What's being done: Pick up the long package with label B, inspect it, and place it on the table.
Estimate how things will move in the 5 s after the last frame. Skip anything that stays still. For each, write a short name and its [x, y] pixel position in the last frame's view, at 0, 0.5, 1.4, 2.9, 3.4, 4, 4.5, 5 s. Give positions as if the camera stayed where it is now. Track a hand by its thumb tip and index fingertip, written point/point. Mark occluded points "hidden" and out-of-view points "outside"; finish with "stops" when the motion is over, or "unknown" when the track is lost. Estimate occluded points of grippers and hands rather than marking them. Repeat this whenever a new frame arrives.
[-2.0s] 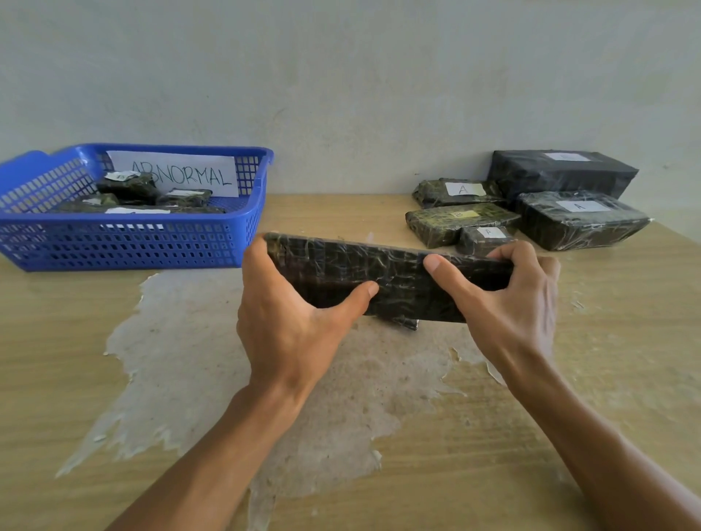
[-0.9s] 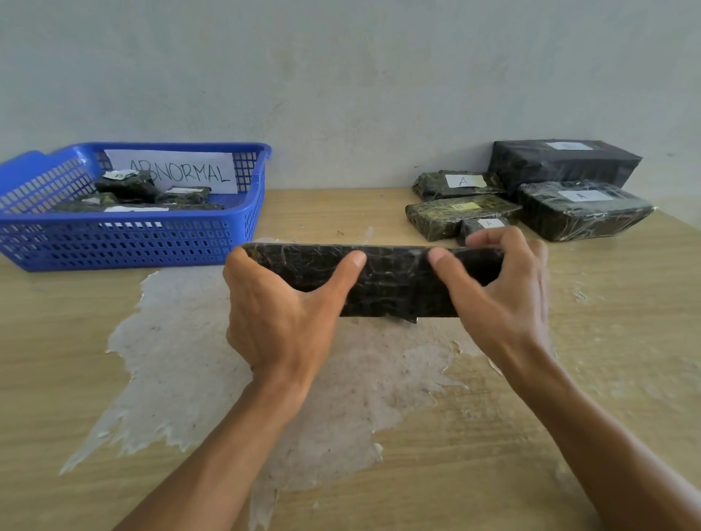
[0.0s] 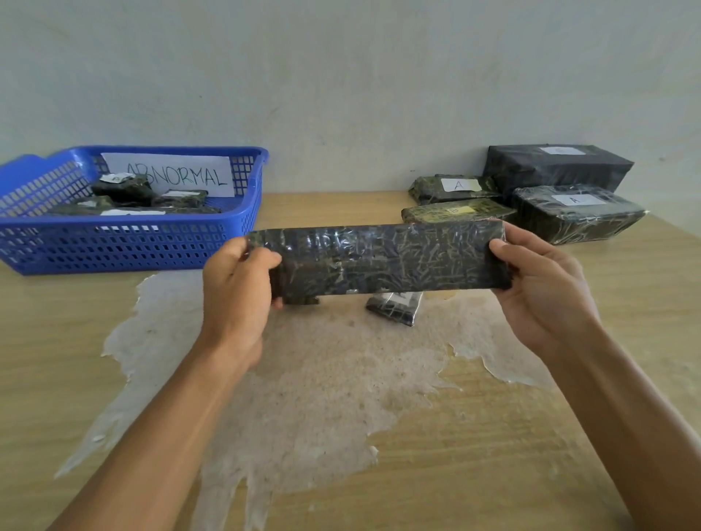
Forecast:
long flat black package labeled B: [379, 258] [384, 253] [373, 246] [415, 259] [410, 259] [457, 235] [468, 240] [398, 243]
left hand: [274, 256]/[278, 259] [284, 263]/[283, 237] [316, 271]/[269, 208] [366, 271]/[293, 232] [371, 265]/[280, 227] [344, 259]/[327, 242] [342, 254]/[346, 248] [272, 237]/[285, 260]
right hand: [490, 246]/[482, 227] [495, 258]/[490, 228] [472, 265]/[464, 240] [436, 257]/[514, 212] [423, 268]/[516, 214] [483, 232]/[543, 210] [516, 211]/[573, 210] [501, 245]/[517, 231]

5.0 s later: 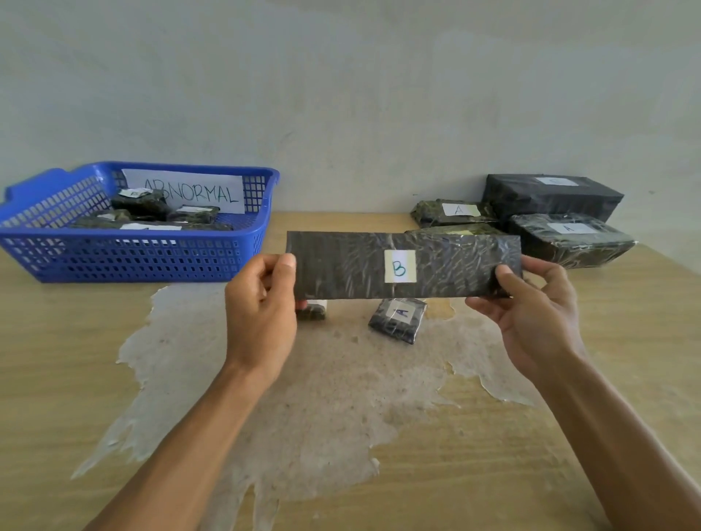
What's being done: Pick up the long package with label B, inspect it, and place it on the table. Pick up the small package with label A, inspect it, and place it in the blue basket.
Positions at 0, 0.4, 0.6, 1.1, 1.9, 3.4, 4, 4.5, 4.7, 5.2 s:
long flat black package labeled B: [402, 265] [384, 263] [376, 263] [387, 253] [351, 204] [341, 217] stops
small package with wide white A label: [312, 310] [312, 310] [312, 310] [312, 310] [312, 310] [314, 257] [312, 237] stops
small flat square black package labeled A: [398, 319] [398, 319] [398, 319] [398, 319] [398, 319] [398, 319] [377, 248] [350, 234] [354, 238] [354, 238]
left hand: [285, 255]/[296, 277] [275, 253]/[284, 270] [271, 254]/[280, 271] [282, 239]/[293, 258] [288, 254]/[297, 265] [308, 266]/[318, 236] [314, 249]/[306, 210] [307, 251]/[305, 214] [328, 250]/[330, 216] [388, 274]/[388, 248]
right hand: [498, 270]/[513, 257] [448, 281]/[497, 238] [416, 317]/[459, 229] [380, 284]/[394, 212] [345, 222]/[359, 202] [362, 247]/[358, 232] [357, 262]/[384, 258] [334, 231]/[368, 239] [410, 243]/[430, 230] [467, 273]/[498, 259]

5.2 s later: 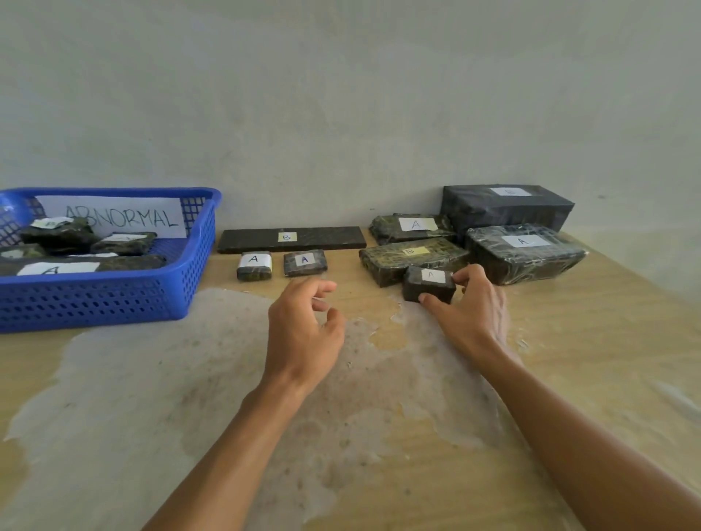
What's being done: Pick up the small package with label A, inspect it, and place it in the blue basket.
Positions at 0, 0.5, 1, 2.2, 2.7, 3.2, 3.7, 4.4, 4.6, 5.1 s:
small black box package labeled A: [429, 285] [367, 323] [317, 353] [315, 350] [313, 339] [320, 354] [325, 350] [323, 344] stops
left hand: [333, 306]/[333, 277] [368, 341]/[349, 281] [309, 346]/[308, 319] [310, 353]/[315, 337] [317, 347]/[314, 321] [314, 346]/[328, 340] [326, 354]/[331, 339] [308, 350]/[316, 331] [301, 347]/[314, 335] [300, 350]/[315, 336]
right hand: [422, 295]/[453, 278] [377, 352]/[380, 306] [328, 345]/[323, 322] [329, 350]/[325, 333] [330, 340]/[324, 313] [340, 342]/[330, 329] [352, 338]/[334, 333] [347, 341]/[341, 317] [342, 348]/[341, 307] [337, 359]/[339, 303]

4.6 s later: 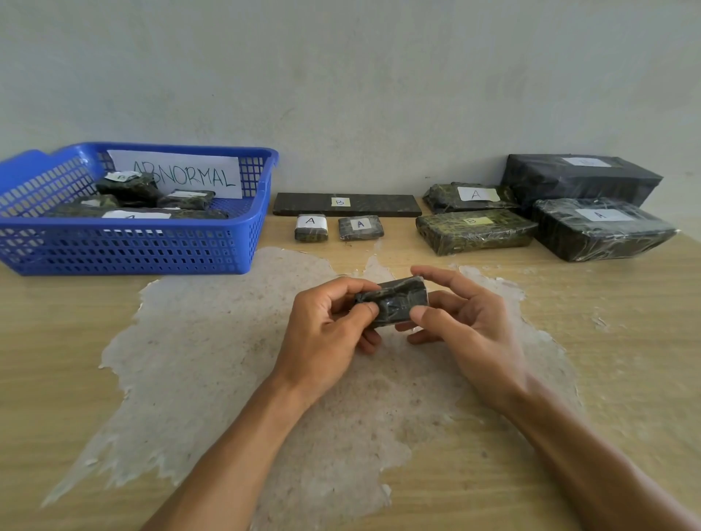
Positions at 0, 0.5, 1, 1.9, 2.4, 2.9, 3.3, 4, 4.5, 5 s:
small black box package labeled A: [392, 302] [394, 300] [401, 296] [392, 306] [407, 311] [419, 303] [411, 309] [411, 308] [398, 309] [398, 304]
left hand: [370, 305]/[384, 294] [368, 308]/[385, 294] [385, 303]/[395, 289] [375, 296]/[383, 278] [399, 317]/[409, 288] [421, 331]/[409, 281] [397, 308]/[408, 297] [395, 317]/[417, 300] [364, 294]/[397, 314] [375, 299]/[397, 299]
right hand: [412, 309]/[412, 267] [412, 318]/[411, 262] [412, 293]/[411, 280] [402, 310]/[403, 282] [410, 307]/[400, 298] [431, 290]/[412, 300] [410, 290]/[397, 295] [415, 309]/[409, 286] [426, 305]/[408, 266] [423, 299]/[413, 285]

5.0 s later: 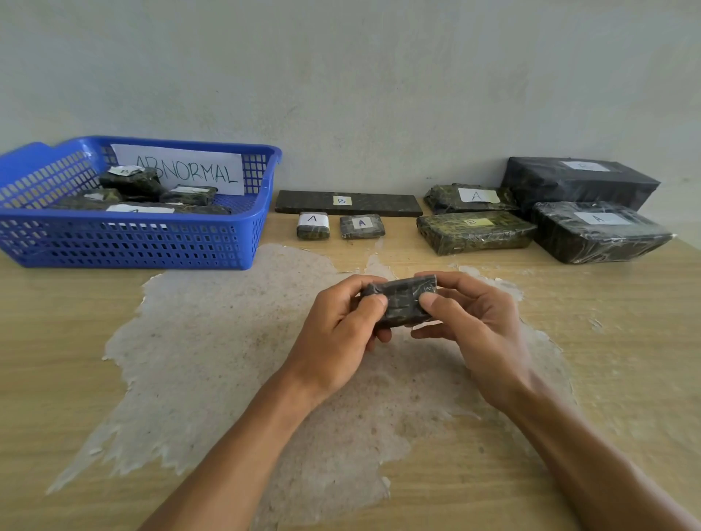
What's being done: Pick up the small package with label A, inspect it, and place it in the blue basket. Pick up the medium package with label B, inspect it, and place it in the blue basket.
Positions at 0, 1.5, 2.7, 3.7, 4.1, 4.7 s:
small black box package labeled A: [400, 301] [380, 344] [232, 190] stops
medium olive-black package with yellow B label: [476, 231] [476, 231] [476, 231] [476, 231] [476, 231] [495, 259]
left hand: [377, 296]/[398, 297] [368, 355]/[382, 325] [230, 187]/[230, 183] [386, 220]/[394, 200] [467, 256]/[448, 201] [482, 303]/[468, 218]
right hand: [424, 297]/[414, 283] [399, 308]/[376, 337] [303, 291]/[308, 288] [396, 295]/[392, 277] [527, 307]/[526, 298] [581, 252]/[576, 247]

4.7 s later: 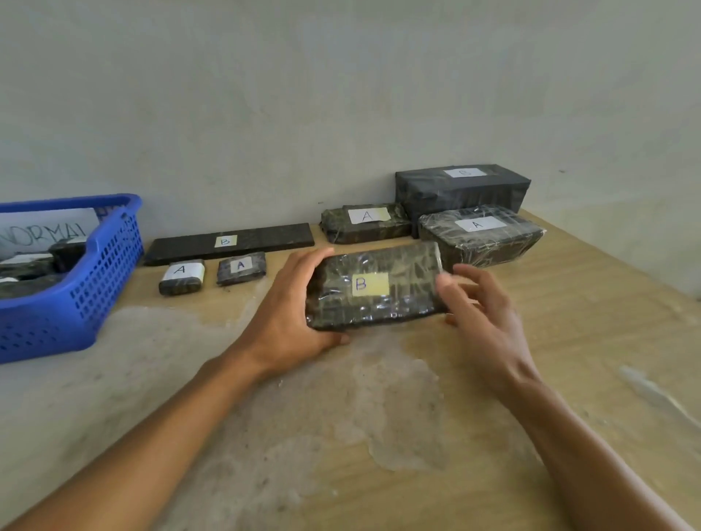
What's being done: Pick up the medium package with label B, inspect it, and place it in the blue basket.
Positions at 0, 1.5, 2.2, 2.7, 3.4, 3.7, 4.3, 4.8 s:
medium olive-black package with yellow B label: [376, 287] [377, 332] [377, 331] [376, 328] [377, 325] [378, 326] [386, 315] [383, 312]
left hand: [357, 342]/[334, 250] [350, 317]/[323, 296] [331, 304]/[321, 295] [322, 307]/[321, 304] [319, 318]/[319, 310] [321, 315]/[322, 312] [322, 315]/[338, 301] [318, 311]/[335, 300]
right hand: [436, 274]/[445, 264] [376, 310]/[414, 299] [404, 302]/[415, 310] [422, 297]/[424, 320] [416, 305]/[417, 315] [415, 308]/[417, 317] [441, 302]/[425, 305] [446, 299]/[424, 312]

